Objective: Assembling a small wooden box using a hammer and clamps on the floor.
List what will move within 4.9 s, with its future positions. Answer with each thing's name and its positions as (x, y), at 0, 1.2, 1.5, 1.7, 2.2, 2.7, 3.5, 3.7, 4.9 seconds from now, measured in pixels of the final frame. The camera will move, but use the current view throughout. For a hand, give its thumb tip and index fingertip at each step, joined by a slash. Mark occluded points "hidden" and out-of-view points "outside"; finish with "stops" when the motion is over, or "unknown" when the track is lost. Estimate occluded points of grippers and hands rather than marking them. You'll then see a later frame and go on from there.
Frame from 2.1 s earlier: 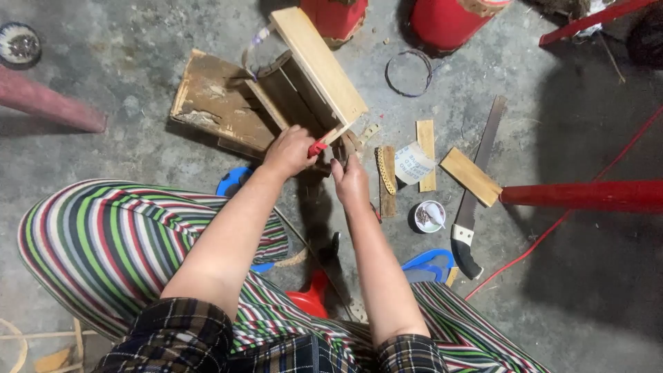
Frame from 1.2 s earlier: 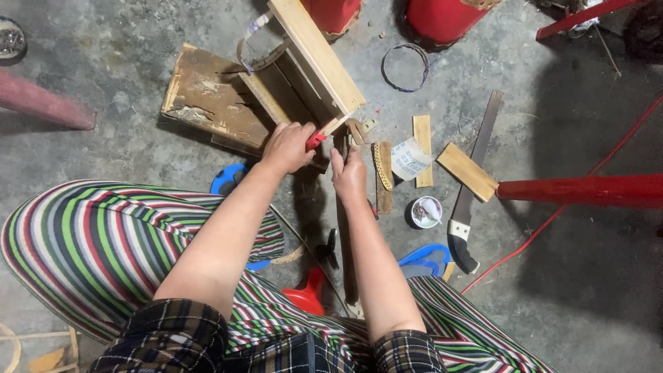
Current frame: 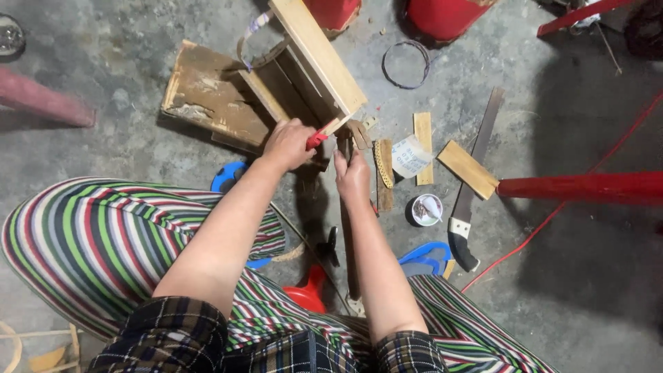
claw hammer with wooden handle: (347, 195) (348, 181) (350, 180) (345, 200) (335, 210) (339, 208) (341, 194) stops
left hand: (313, 152)/(311, 143) (314, 152)/(311, 142) (312, 154)/(309, 145) (312, 155)/(308, 146) (302, 159)/(301, 139) (297, 150)/(303, 143) (301, 149)/(299, 147) stops
right hand: (334, 151)/(341, 157) (329, 153)/(339, 156) (331, 155)/(342, 158) (340, 154)/(335, 168) (320, 165)/(321, 176) (324, 169)/(327, 180) (324, 163)/(334, 158) (315, 159)/(328, 157) (326, 155)/(334, 158)

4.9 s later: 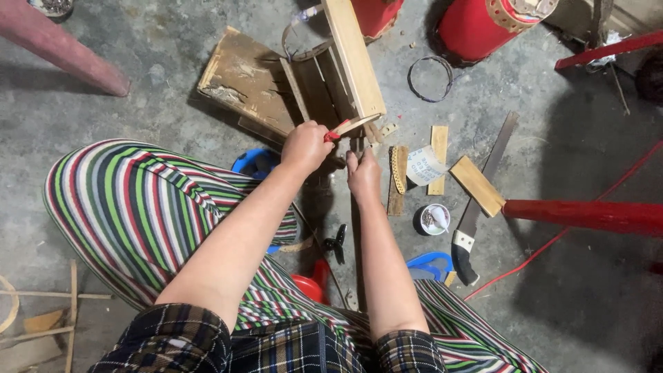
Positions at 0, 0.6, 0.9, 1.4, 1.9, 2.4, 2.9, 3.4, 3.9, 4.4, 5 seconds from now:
claw hammer with wooden handle: (358, 189) (361, 190) (365, 187) (369, 195) (362, 222) (362, 232) (362, 232) (362, 232) (365, 220) (384, 191) (385, 169)
left hand: (328, 142)/(324, 141) (329, 143)/(325, 141) (329, 142)/(325, 141) (329, 143)/(327, 139) (337, 139)/(338, 132) (336, 139)/(338, 135) (310, 107)/(314, 105) (322, 37)/(304, 47) (309, 37)/(301, 45) (308, 37)/(298, 48) (307, 36)/(293, 47)
right hand: (349, 152)/(355, 156) (358, 148)/(359, 156) (356, 151)/(361, 156) (367, 154)/(386, 143) (356, 203)/(371, 203) (376, 129)/(408, 96) (391, 117)/(392, 92) (385, 113)/(378, 95) (362, 206)/(379, 188) (375, 166)/(381, 155) (368, 150)/(381, 124)

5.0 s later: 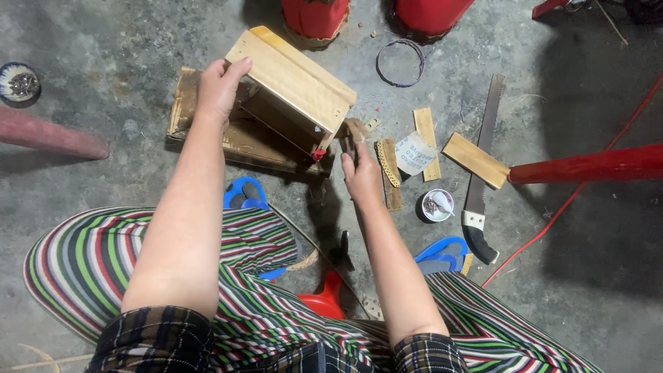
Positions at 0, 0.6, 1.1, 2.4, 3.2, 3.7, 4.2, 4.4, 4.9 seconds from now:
claw hammer with wooden handle: (360, 174) (353, 165) (356, 162) (360, 179) (355, 179) (358, 177) (357, 181) (360, 187) (354, 186)
left hand: (249, 61)/(239, 75) (249, 63)/(235, 65) (309, 149)/(305, 149) (319, 145)/(321, 129) (322, 146)/(319, 147) (319, 145)/(318, 144) (315, 152)/(315, 152) (317, 150)/(315, 153) (322, 147)/(319, 143)
right hand: (344, 156)/(352, 127) (349, 132)/(354, 104) (349, 138)/(350, 105) (343, 150)/(353, 149) (339, 149)/(345, 126) (338, 148)/(349, 127) (335, 145)/(348, 124) (344, 148)/(358, 129) (332, 156)/(338, 138)

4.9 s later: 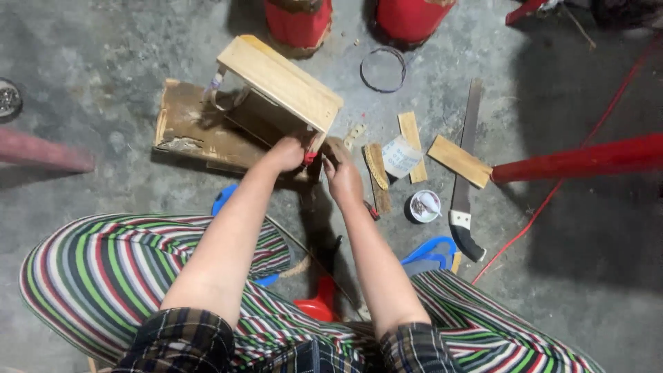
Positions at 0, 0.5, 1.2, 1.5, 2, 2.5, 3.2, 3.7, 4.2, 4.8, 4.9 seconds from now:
wooden slatted drum frame with hoops: (278, 96) (282, 92) (275, 95) (275, 96) (278, 94) (277, 94) (286, 81) (277, 110) (276, 121) (262, 95) (239, 76)
claw hammer with wooden handle: (342, 184) (352, 199) (347, 182) (342, 177) (347, 182) (344, 178) (320, 183) (333, 190) (339, 190) (361, 162) (365, 175)
left hand: (310, 147)/(307, 143) (309, 151)/(301, 152) (306, 150)/(301, 138) (306, 153)/(300, 155) (303, 153)/(299, 155) (300, 154)/(298, 159) (307, 139)/(317, 131) (200, 27)/(182, 32) (213, 86)/(218, 101) (221, 102)/(220, 107) (226, 109)/(225, 111)
right hand: (320, 155)/(325, 138) (333, 158)/(346, 160) (330, 148)/(341, 126) (321, 150)/(327, 128) (328, 139)/(340, 119) (322, 145)/(331, 125) (323, 123)/(338, 121) (319, 143)/(356, 134) (314, 129)/(336, 104) (343, 107)/(350, 85) (341, 126)/(340, 102)

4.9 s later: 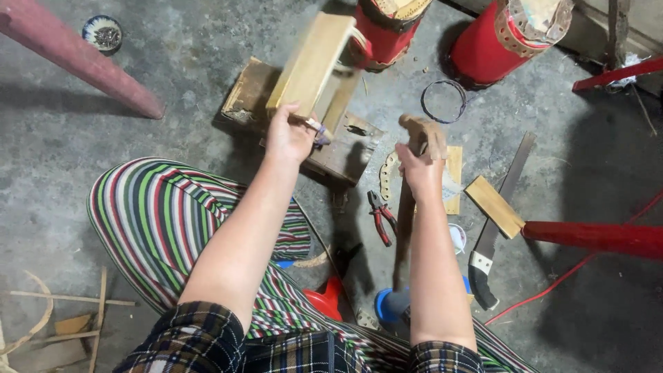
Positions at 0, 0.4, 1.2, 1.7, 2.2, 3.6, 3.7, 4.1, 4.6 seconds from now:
wooden slatted drum frame with hoops: (318, 78) (312, 73) (325, 74) (315, 78) (339, 75) stops
claw hammer with wooden handle: (411, 192) (365, 207) (364, 187) (365, 187) (364, 197) (356, 181) stops
left hand: (300, 103)/(296, 105) (308, 111)/(309, 121) (353, 111)/(344, 137) (329, 133)/(345, 86) (354, 125)/(370, 92) (363, 121)/(374, 103) stops
right hand: (400, 142)/(406, 120) (346, 195)/(348, 189) (350, 167)/(360, 152) (353, 166)/(360, 156) (359, 156)/(362, 148) (349, 155)/(353, 136) (350, 157)/(355, 138) (352, 156)/(357, 135) (347, 151)/(354, 141)

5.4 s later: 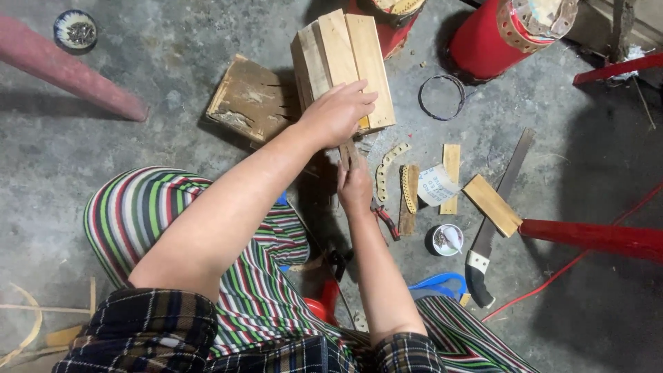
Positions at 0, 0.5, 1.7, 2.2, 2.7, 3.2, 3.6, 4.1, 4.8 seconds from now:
wooden slatted drum frame with hoops: (343, 75) (342, 74) (345, 71) (347, 78) (306, 67) (323, 87) (326, 107) (310, 111) (329, 113)
claw hammer with wooden handle: (352, 192) (359, 192) (355, 241) (350, 250) stops
dark brown wooden slat: (408, 203) (408, 203) (408, 203) (408, 203) (408, 203) (408, 203) (408, 203) (412, 201) (400, 192)
left hand: (356, 125)/(375, 107) (357, 124)/(374, 106) (323, 120)/(359, 96) (325, 122)/(350, 97) (279, 101)/(266, 61) (291, 108)/(273, 106) (297, 123)/(284, 118) (267, 132)/(254, 127) (278, 137)/(247, 133)
right hand: (339, 162)/(349, 147) (349, 169)/(360, 149) (342, 226)/(354, 222) (360, 174)/(372, 167) (350, 194)/(354, 188) (356, 193)/(361, 187) (366, 195)/(369, 190) (408, 221)/(425, 217) (397, 213)/(395, 215)

